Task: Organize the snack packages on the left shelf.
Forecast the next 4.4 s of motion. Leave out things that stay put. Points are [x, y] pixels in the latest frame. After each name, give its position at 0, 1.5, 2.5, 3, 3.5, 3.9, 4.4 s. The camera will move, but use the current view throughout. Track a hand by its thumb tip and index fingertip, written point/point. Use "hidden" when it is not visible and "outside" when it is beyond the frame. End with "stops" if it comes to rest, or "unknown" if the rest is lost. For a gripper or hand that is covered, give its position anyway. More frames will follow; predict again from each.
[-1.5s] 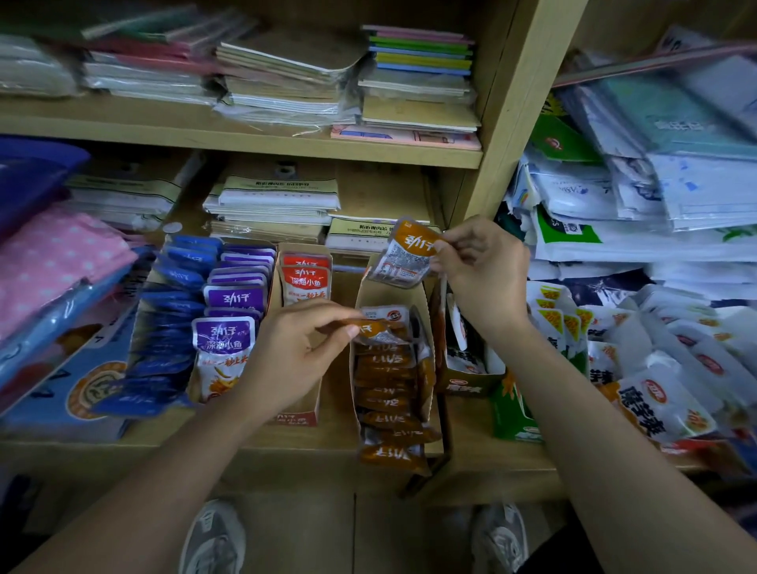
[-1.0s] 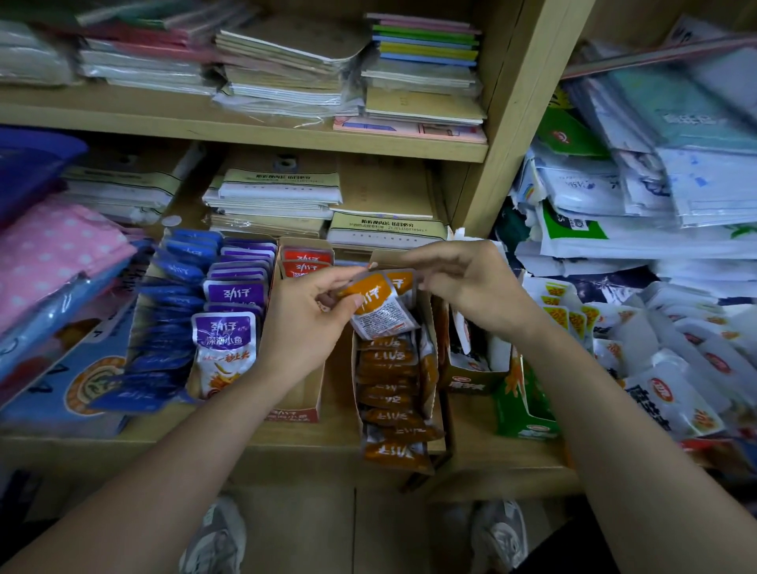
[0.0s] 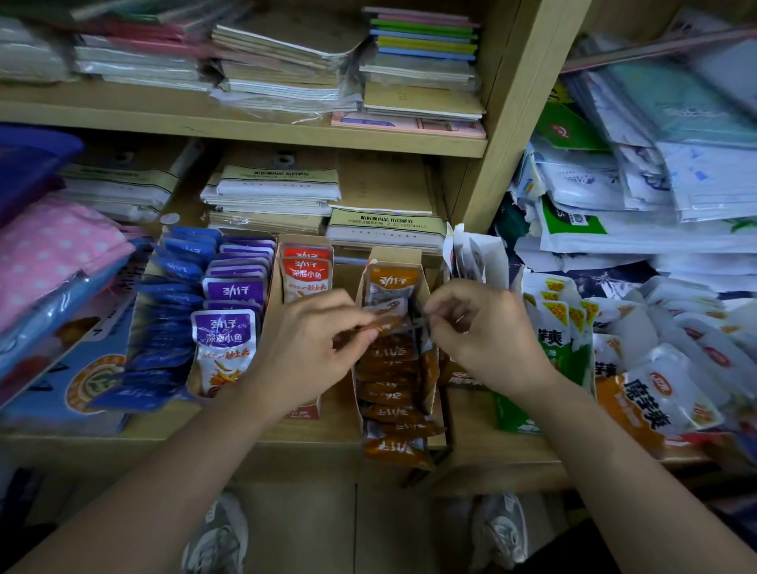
orange snack packet: [392, 283] [474, 205] [383, 240] [390, 251] [395, 283] hidden hidden
orange snack packet: [393, 317] [449, 248] [388, 267] [390, 269] [393, 291] hidden hidden
orange snack packet: hidden [383, 286] [385, 292] [390, 293] [389, 301] hidden hidden
orange snack packet: [429, 370] [429, 370] [429, 370] [429, 370] [429, 370] [429, 370] [432, 391]
left hand: [375, 326]/[377, 314] [378, 268]/[379, 260] [363, 267]/[348, 258] [383, 266]/[374, 206] [398, 280]/[389, 277] [394, 299]/[392, 287] [420, 383]/[430, 373]
right hand: [435, 320]/[423, 311] [464, 243]/[467, 242] [411, 272]/[406, 272] [422, 281]/[417, 291] [407, 281]/[402, 274] [428, 309]/[423, 285] [435, 381]/[441, 389]

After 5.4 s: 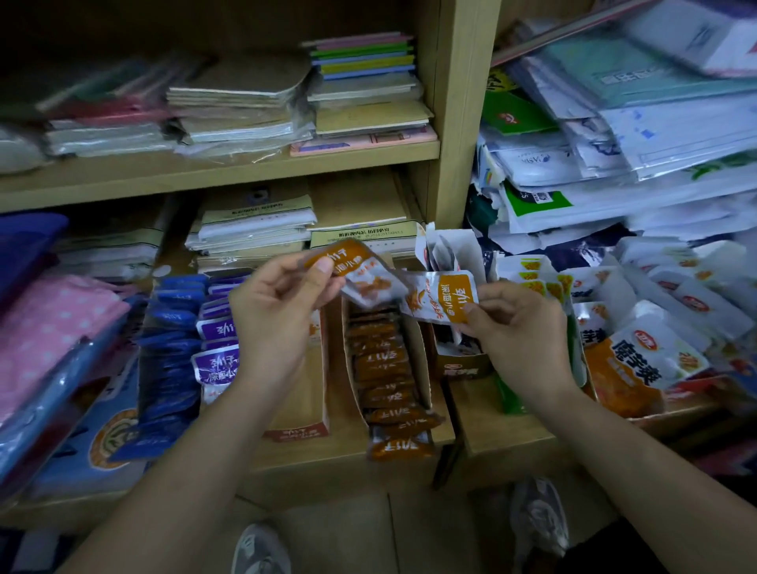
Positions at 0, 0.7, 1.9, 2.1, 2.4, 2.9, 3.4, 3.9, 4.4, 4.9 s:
orange snack packet: [360, 273] [373, 289] hidden hidden hidden hidden hidden hidden hidden hidden
orange snack packet: [439, 297] [451, 262] [369, 286] [369, 287] [369, 287] [369, 287] hidden hidden hidden hidden
left hand: [323, 265]/[320, 252] [360, 280]/[361, 272] [366, 353]/[361, 329] [368, 361]/[363, 335] [379, 405]/[368, 370] [373, 372]/[367, 366] [368, 362]/[356, 348] [357, 374]/[358, 350] [369, 367]/[360, 359] [368, 362]/[359, 353]
right hand: [464, 306]/[465, 296] [494, 263]/[494, 254] [388, 301]/[381, 302] [394, 316]/[385, 290] [414, 395]/[408, 361] [415, 412]/[402, 364] [409, 348]/[412, 344] [398, 315]/[404, 318] [399, 358]/[398, 340] [403, 460]/[400, 434]

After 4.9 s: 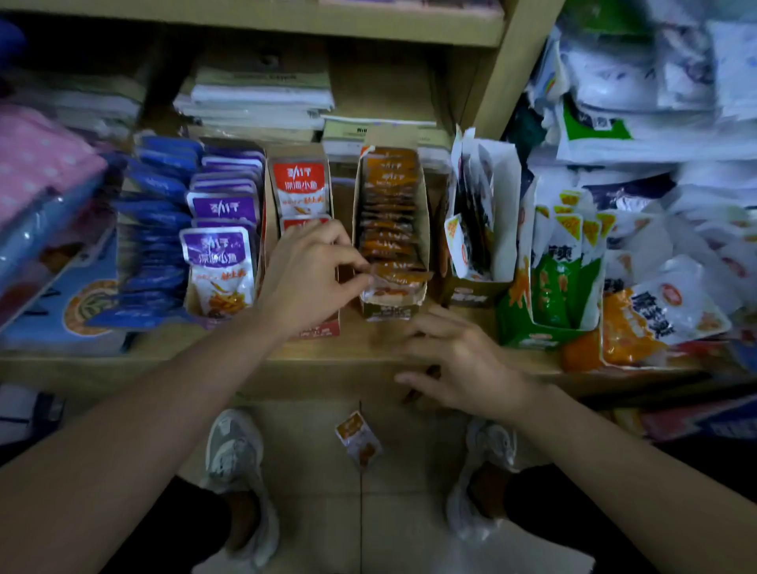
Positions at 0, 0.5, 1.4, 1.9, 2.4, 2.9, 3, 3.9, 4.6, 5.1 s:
orange snack packet: [358, 439] [358, 439] [350, 460] [378, 483] [340, 300] [355, 176] [357, 177] [397, 213] hidden hidden
small bunch of orange snack packets: hidden hidden hidden hidden hidden hidden hidden [393, 333] [400, 333] [394, 300]
left hand: [374, 275]/[366, 265] [368, 397]/[361, 392] [317, 481]/[305, 440] [365, 488]/[355, 467] [317, 296]/[317, 282] [342, 168]/[336, 166] [346, 167]/[338, 157] [382, 207]/[387, 195] [362, 345]/[367, 323] [339, 352]/[361, 339]
right hand: [396, 375]/[396, 351] [395, 438]/[391, 435] [360, 465]/[368, 459] [390, 468]/[400, 462] [437, 351]/[429, 314] [404, 320]/[411, 264] [406, 328]/[400, 267] [417, 355]/[406, 331] [420, 338]/[419, 314] [432, 295]/[434, 283]

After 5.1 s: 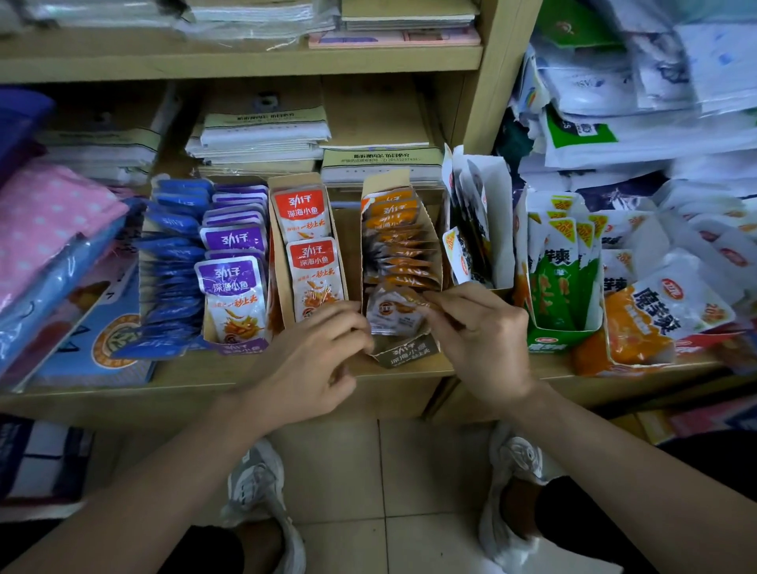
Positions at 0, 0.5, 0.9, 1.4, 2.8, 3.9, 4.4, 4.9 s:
small bunch of orange snack packets: [397, 310] [396, 328] [394, 325] [398, 328] [414, 337] [419, 342] [416, 341] [428, 312]
left hand: [348, 365]/[369, 351] [357, 317]/[358, 301] [368, 286]/[370, 275] [389, 282]/[381, 278] [380, 270]/[379, 270] [419, 288]/[399, 224] [412, 280]/[401, 214] [401, 290]/[398, 204]
right hand: [434, 302]/[434, 292] [430, 321]/[433, 307] [427, 333]/[423, 314] [430, 340]/[425, 325] [451, 355]/[430, 336] [459, 354]/[430, 340] [446, 353]/[425, 335] [450, 309]/[454, 301]

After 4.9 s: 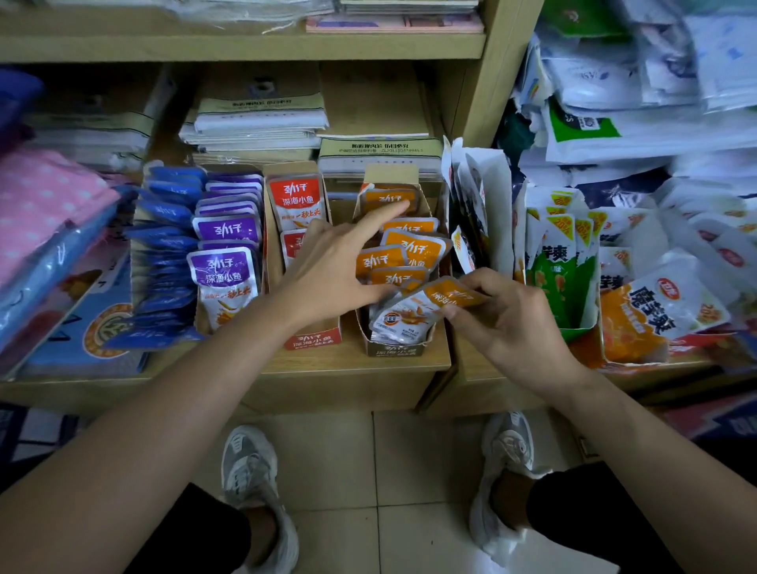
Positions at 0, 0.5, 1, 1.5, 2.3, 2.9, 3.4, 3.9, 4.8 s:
small bunch of orange snack packets: [423, 308] [510, 182] [434, 171] [400, 224] [394, 224] hidden hidden hidden hidden
thick bunch of orange snack packets: [400, 258] [396, 280] [395, 272] [399, 269] [402, 269] [399, 284] [398, 299] [402, 306] [397, 320]
brown cardboard snack display box: [396, 267] [396, 267] [396, 267] [396, 267] [396, 267] [393, 289] stops
left hand: [396, 285]/[395, 196] [398, 302]/[391, 247] [399, 301]/[396, 249] [398, 296]/[391, 249] [394, 275]/[387, 240] [405, 287]/[381, 256] [400, 288]/[380, 274] [413, 318]/[364, 254] [386, 328]/[343, 259]
right hand: [445, 305]/[449, 297] [533, 192]/[539, 191] [462, 183]/[467, 178] [432, 224]/[429, 219] [416, 322]/[411, 296] [425, 382]/[423, 383] [426, 378]/[430, 377] [407, 338]/[449, 261] [399, 349]/[435, 259]

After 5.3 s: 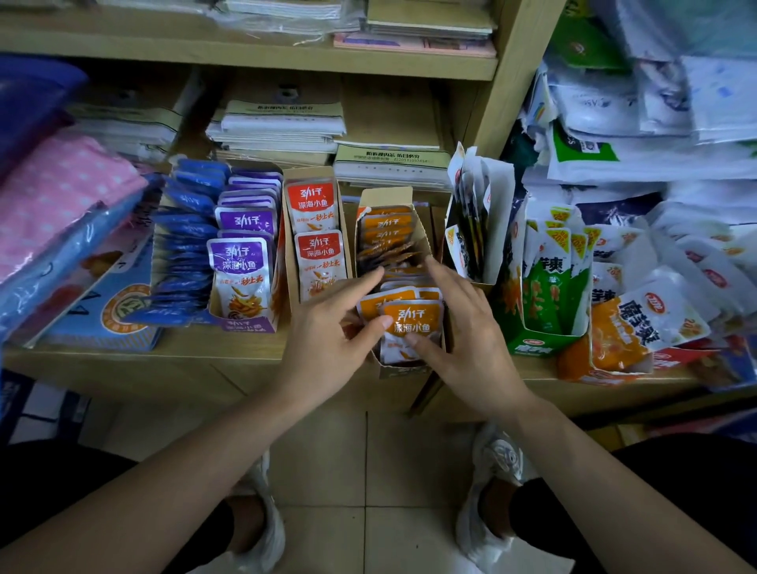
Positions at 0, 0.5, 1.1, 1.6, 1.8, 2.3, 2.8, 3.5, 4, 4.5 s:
thick bunch of orange snack packets: [402, 320] [406, 326] [409, 329] [407, 330] [407, 322] [402, 304] [402, 308] [398, 308] [398, 308] [391, 300]
few orange snack packets: hidden hidden [396, 278] [394, 287] [397, 248] [396, 250] [397, 251] [401, 251] [393, 248] [393, 248]
brown cardboard snack display box: [396, 284] [397, 278] [397, 278] [397, 278] [397, 278] [397, 278] [396, 276] [395, 274] [395, 274] [385, 271]
left hand: [389, 316]/[374, 266] [371, 293]/[385, 266] [361, 264]/[365, 268] [383, 272]/[386, 265] [377, 224]/[375, 224] [361, 233]/[350, 221] [377, 294]/[368, 257] [393, 258]/[387, 211] [377, 251]/[374, 217] [319, 346]/[320, 338]
right hand: [407, 334]/[430, 258] [411, 342]/[421, 299] [417, 341]/[428, 304] [414, 342]/[423, 308] [413, 334]/[425, 302] [409, 318]/[448, 252] [395, 329]/[432, 258] [392, 319]/[431, 246] [393, 326]/[435, 251] [391, 332]/[411, 290]

